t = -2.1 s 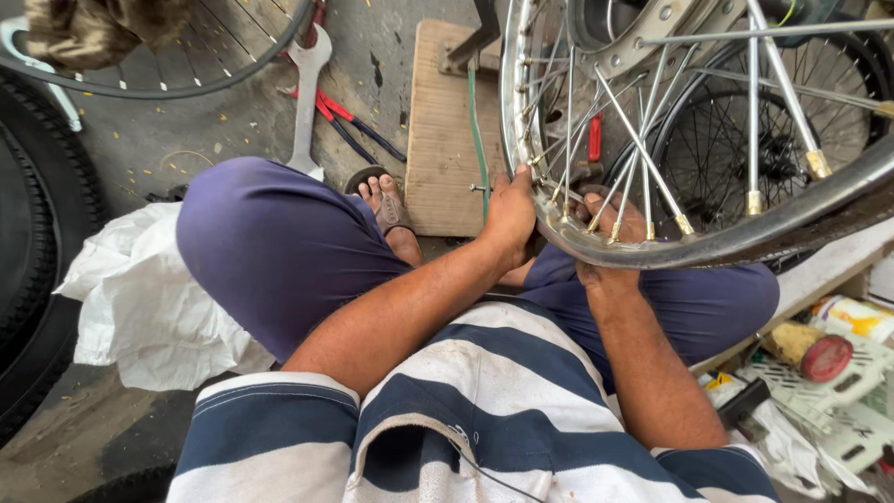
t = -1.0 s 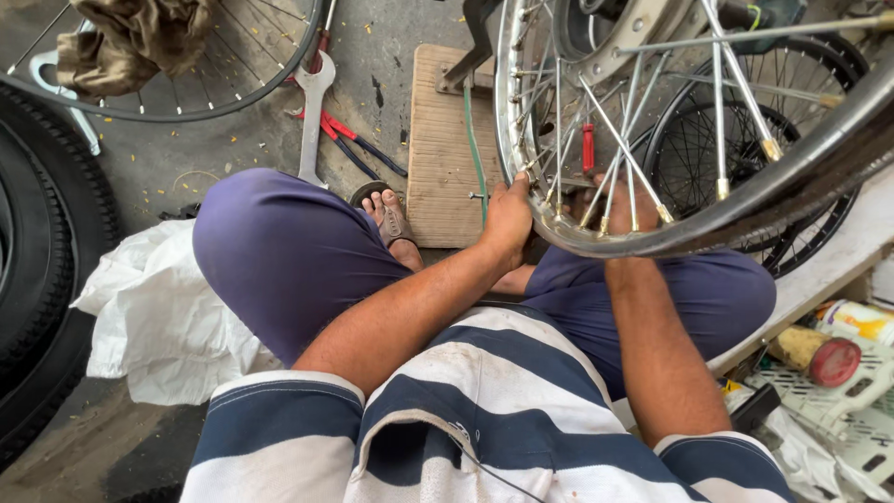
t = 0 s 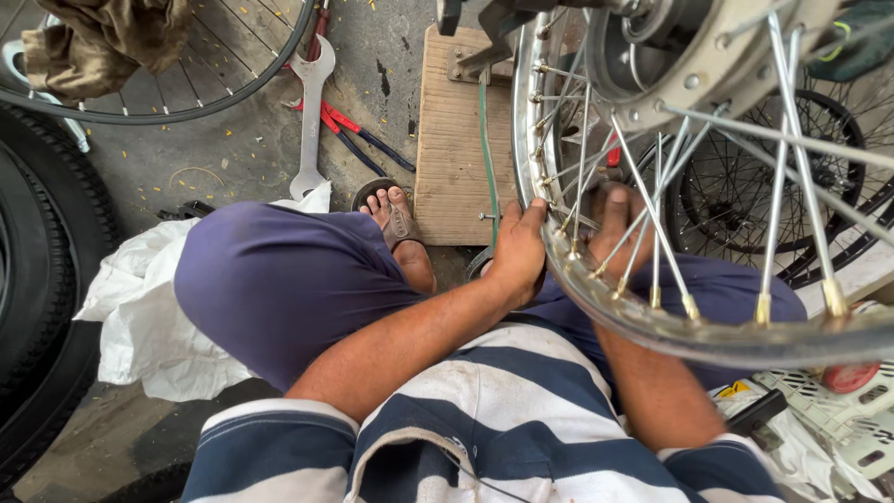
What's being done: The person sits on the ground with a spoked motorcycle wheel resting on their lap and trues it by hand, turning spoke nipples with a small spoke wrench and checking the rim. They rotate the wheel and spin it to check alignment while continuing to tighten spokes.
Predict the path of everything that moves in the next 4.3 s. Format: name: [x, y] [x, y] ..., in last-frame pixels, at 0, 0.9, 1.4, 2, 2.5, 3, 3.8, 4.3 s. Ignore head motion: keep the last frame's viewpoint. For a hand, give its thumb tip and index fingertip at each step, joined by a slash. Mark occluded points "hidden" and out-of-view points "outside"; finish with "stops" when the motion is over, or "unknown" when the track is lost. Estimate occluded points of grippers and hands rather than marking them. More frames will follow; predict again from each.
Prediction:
chrome spoked motorcycle wheel: [691, 98] [694, 44] [698, 33] [695, 88] [694, 73] [707, 37] [698, 76] [697, 55]
small metal spoke wrench: [584, 225] [592, 154] [590, 190] [590, 195] [592, 187] [596, 178] [591, 199] hidden
left hand: [537, 200]/[547, 201] [538, 167]/[554, 173] [543, 157]/[548, 161] [542, 192]/[551, 191] [537, 188]/[548, 188] [536, 159]/[554, 166] [542, 187]/[551, 186] [542, 184]/[552, 180]
right hand: [619, 188]/[613, 188] [590, 119]/[598, 117] [608, 182]/[608, 181] [643, 149]/[625, 155] [554, 85]/[552, 110] [608, 157]/[612, 161] [642, 144]/[620, 148] [582, 104]/[577, 112]

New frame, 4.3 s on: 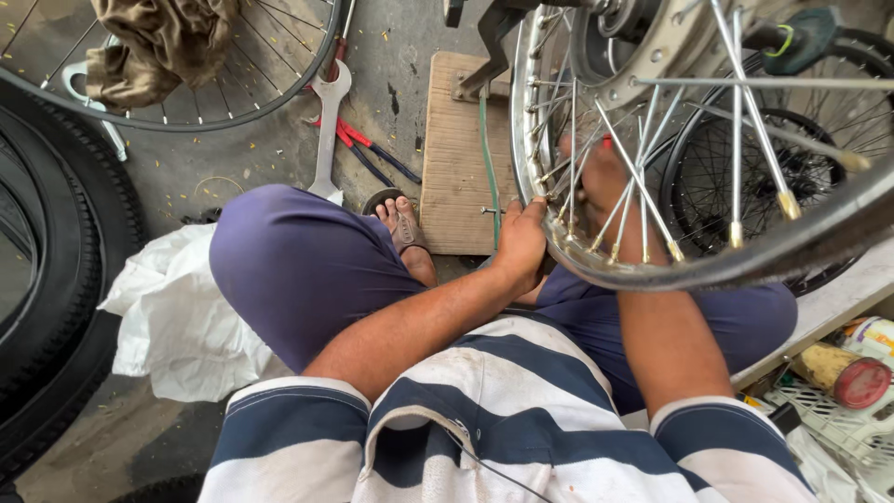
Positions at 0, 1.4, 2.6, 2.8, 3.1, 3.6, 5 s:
chrome spoked motorcycle wheel: [673, 77] [672, 80] [669, 83] [671, 83] [671, 81] [668, 105] [679, 69]
left hand: [540, 197]/[550, 195] [540, 191]/[548, 195] [538, 200]/[545, 198] [537, 197]/[546, 197] [538, 194]/[547, 195] [537, 209]/[544, 213] [541, 190]/[548, 195]
right hand: [573, 122]/[570, 131] [599, 208]/[597, 196] [569, 180]/[552, 162] [595, 201]/[588, 183] [607, 210]/[597, 196] [594, 174]/[599, 195] [611, 216]/[598, 201]

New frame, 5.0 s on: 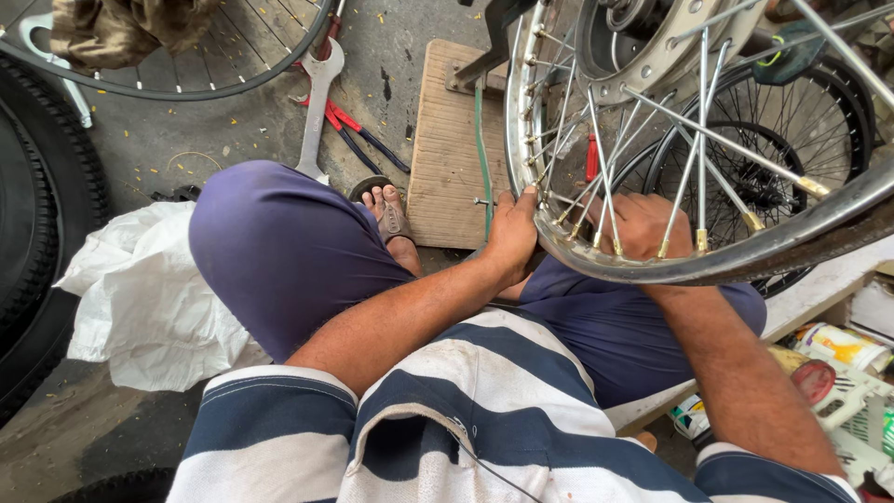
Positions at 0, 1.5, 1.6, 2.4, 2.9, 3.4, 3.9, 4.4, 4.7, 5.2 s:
chrome spoked motorcycle wheel: [668, 78] [659, 78] [661, 79] [662, 80] [642, 113] [640, 64] [488, 32] [469, 41] [487, 46] [572, 61]
small metal spoke wrench: [576, 204] [547, 187] hidden hidden hidden hidden hidden hidden hidden hidden
left hand: [529, 188]/[535, 194] [523, 188]/[530, 190] [522, 188]/[530, 192] [522, 192]/[529, 193] [515, 202]/[527, 200] [520, 197]/[516, 157] [457, 238]/[463, 214] [419, 234]/[418, 202] [430, 223]/[432, 187] [505, 212]/[490, 168]
right hand: [597, 217]/[585, 202] [561, 182]/[546, 161] [566, 173]/[552, 154] [578, 212]/[575, 197] [543, 182]/[549, 180] [560, 96]/[564, 91] [499, 90]/[543, 37] [490, 94]/[530, 47] stops

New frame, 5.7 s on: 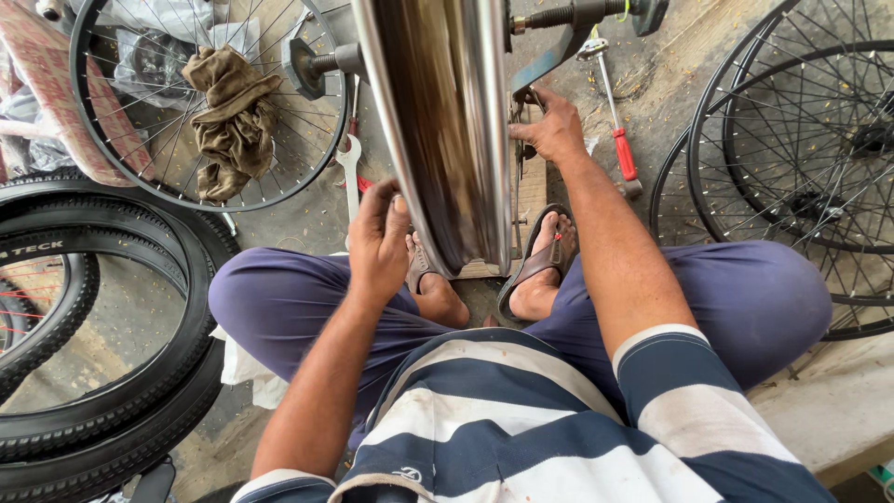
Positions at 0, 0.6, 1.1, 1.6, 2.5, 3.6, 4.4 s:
chrome spoked motorcycle wheel: [440, 98] [577, 68] [558, 68] [606, 58] [567, 69] [625, 52] [606, 62]
small metal spoke wrench: hidden hidden [640, 277] [642, 290] [645, 314] hidden [572, 213]
left hand: [403, 198]/[407, 181] [453, 131]/[412, 95] [486, 103]/[464, 89] [487, 107]/[468, 93] [487, 103]/[466, 87] [515, 183]/[508, 173] [525, 244]/[523, 216]
right hand: [491, 130]/[518, 81] [536, 109]/[547, 80] [595, 242]/[617, 220] [588, 267]/[588, 244] [591, 291]/[615, 253] [617, 217]/[629, 192] [569, 221]/[572, 201]

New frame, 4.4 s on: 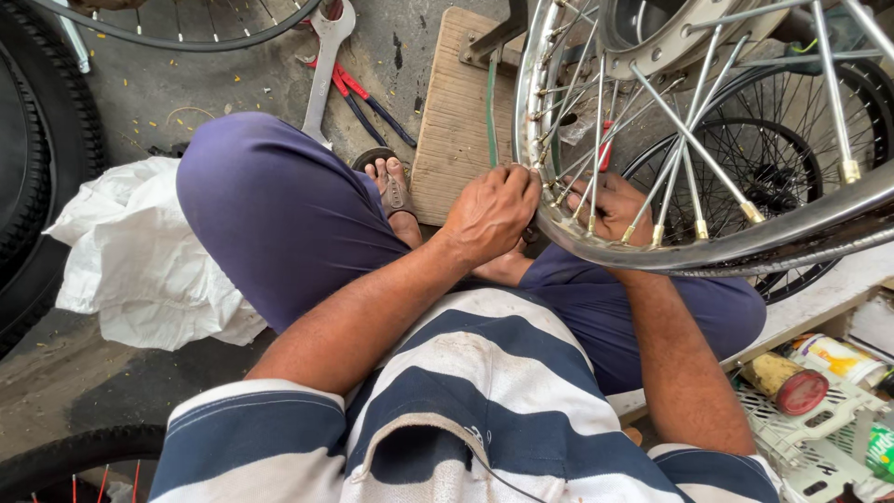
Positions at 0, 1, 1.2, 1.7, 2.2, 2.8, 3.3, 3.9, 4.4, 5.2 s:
chrome spoked motorcycle wheel: [684, 63] [693, 72] [689, 81] [688, 98] [692, 78] [691, 73] [688, 80] [696, 58] stops
small metal spoke wrench: [573, 191] [577, 182] [571, 180] [587, 180] [586, 192] [584, 208] [590, 219] [561, 182] [571, 192] [589, 209]
left hand: [519, 208]/[528, 179] [541, 219]/[544, 206] [543, 222]/[544, 210] [541, 228]/[539, 214] [537, 232]/[537, 220] [540, 218]/[539, 207] [538, 229]/[540, 214] [538, 214]/[542, 197] [538, 214]/[541, 202] [542, 208]/[543, 198]
right hand: [570, 199]/[573, 179] [581, 152]/[575, 170] [575, 156]/[570, 164] [609, 152]/[592, 170] [591, 127]/[574, 146] [594, 213]/[589, 211] [633, 174]/[610, 193] [570, 189]/[560, 166] [566, 161]/[564, 145] [589, 217]/[601, 201]

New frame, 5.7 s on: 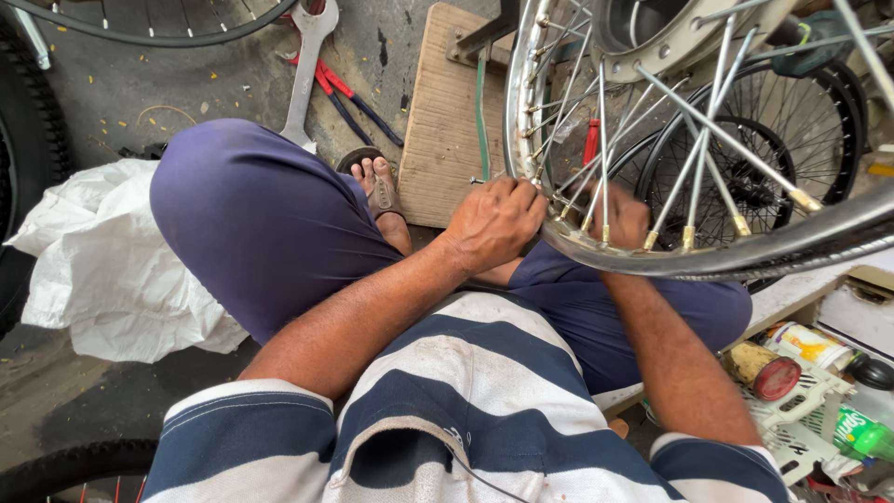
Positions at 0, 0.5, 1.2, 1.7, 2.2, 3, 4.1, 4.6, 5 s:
chrome spoked motorcycle wheel: [677, 63] [674, 66] [690, 46] [688, 48] [682, 69] [671, 36] [669, 69] [680, 48] [687, 45]
small metal spoke wrench: [573, 204] [560, 151] [569, 188] [571, 189] [574, 187] [558, 154] hidden [567, 184] [562, 187]
left hand: [532, 208]/[529, 199] [528, 213]/[527, 201] [519, 192]/[524, 176] [527, 199]/[527, 189] [522, 203]/[521, 184] [515, 184]/[517, 173] [529, 223]/[529, 213] [515, 191]/[515, 179] [523, 191]/[523, 182]
right hand: [605, 184]/[591, 188] [580, 102]/[560, 125] [578, 193]/[580, 180] [578, 204]/[584, 188] [596, 150]/[586, 163] [569, 133]/[578, 137] [533, 192]/[538, 164] [574, 192]/[573, 178] [570, 182]/[569, 180]

